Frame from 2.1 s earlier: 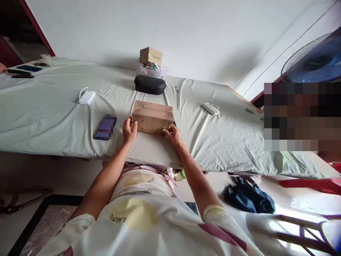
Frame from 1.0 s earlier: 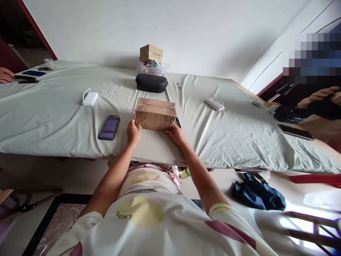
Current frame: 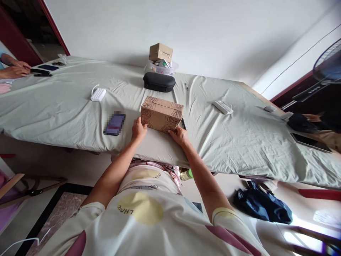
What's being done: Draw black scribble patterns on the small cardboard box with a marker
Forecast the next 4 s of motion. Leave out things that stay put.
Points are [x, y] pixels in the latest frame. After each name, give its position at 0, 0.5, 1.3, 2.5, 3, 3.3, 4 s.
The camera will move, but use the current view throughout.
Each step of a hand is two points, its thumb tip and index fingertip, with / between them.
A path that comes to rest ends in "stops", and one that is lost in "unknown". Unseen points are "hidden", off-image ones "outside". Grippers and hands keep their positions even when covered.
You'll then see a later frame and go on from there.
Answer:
left hand: [145, 124]/[143, 119] [150, 121]/[148, 115] [161, 120]/[160, 112] [159, 118]/[160, 112] [160, 119]/[160, 112] [159, 119]/[160, 112] [155, 129]/[152, 118]
right hand: [167, 129]/[173, 132] [167, 132]/[167, 134] [179, 123]/[176, 124] unknown

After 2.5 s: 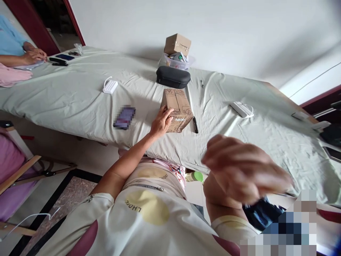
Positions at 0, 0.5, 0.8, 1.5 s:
left hand: [171, 116]/[172, 109] [171, 116]/[172, 109] [170, 116]/[172, 109] [164, 127]/[162, 114]

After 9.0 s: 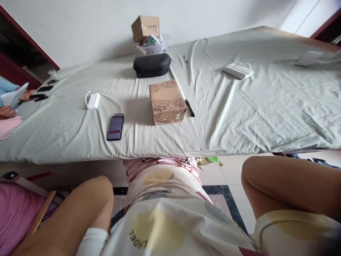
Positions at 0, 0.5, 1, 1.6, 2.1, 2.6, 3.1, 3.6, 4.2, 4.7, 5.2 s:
small cardboard box with black scribbles: [167, 102] [167, 102] [167, 102] [164, 102] [166, 98] [161, 100] [158, 97] [163, 100] [159, 100] [155, 100] [162, 99]

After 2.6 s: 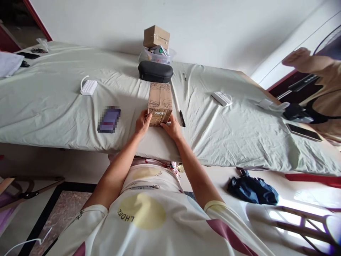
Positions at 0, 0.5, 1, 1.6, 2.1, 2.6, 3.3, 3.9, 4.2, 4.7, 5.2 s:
left hand: [151, 112]/[150, 112] [147, 110]/[149, 115] [146, 116]/[144, 108] [152, 113]/[140, 102] [159, 118]/[146, 105] [151, 115]/[152, 111] [149, 116]/[147, 107] [148, 118]/[144, 110] stops
right hand: [161, 123]/[166, 111] [166, 117]/[169, 109] [170, 117]/[170, 114] [162, 124]/[169, 108] [157, 125]/[158, 115] [154, 124]/[152, 114] [175, 118]/[179, 106] [174, 119]/[183, 106] [173, 120]/[180, 109] [179, 120]/[178, 113] [182, 122]/[184, 118]

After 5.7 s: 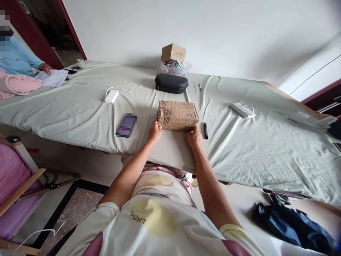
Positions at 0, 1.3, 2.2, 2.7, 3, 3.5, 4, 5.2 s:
left hand: [160, 127]/[159, 119] [164, 126]/[154, 114] [164, 123]/[158, 118] [164, 125]/[158, 118] [164, 123]/[158, 117] [162, 122]/[156, 116] [160, 120]/[156, 114] [170, 128]/[169, 117]
right hand: [189, 132]/[189, 128] [181, 130]/[187, 126] [188, 125]/[192, 131] [189, 125]/[191, 131] [191, 124]/[192, 129] [184, 129]/[190, 128] unknown

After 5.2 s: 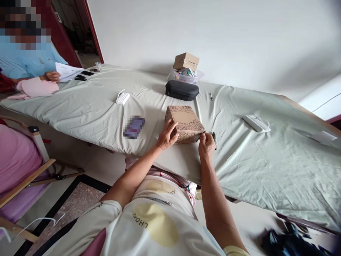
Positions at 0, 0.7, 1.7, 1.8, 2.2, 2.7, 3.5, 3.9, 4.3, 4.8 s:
left hand: [177, 134]/[177, 123] [175, 134]/[171, 123] [171, 137]/[170, 125] [170, 136]/[170, 126] [166, 136]/[168, 126] [164, 134]/[165, 122] [165, 129]/[163, 117] [182, 140]/[182, 134] [178, 135]/[177, 130] [166, 129]/[163, 118]
right hand: [203, 132]/[200, 135] [183, 141]/[191, 133] [184, 139]/[192, 135] [185, 137]/[193, 134] [185, 137]/[192, 133] [191, 138]/[192, 140] [188, 138]/[187, 142] [184, 139]/[182, 132] [202, 134]/[202, 127] [193, 135]/[199, 130]

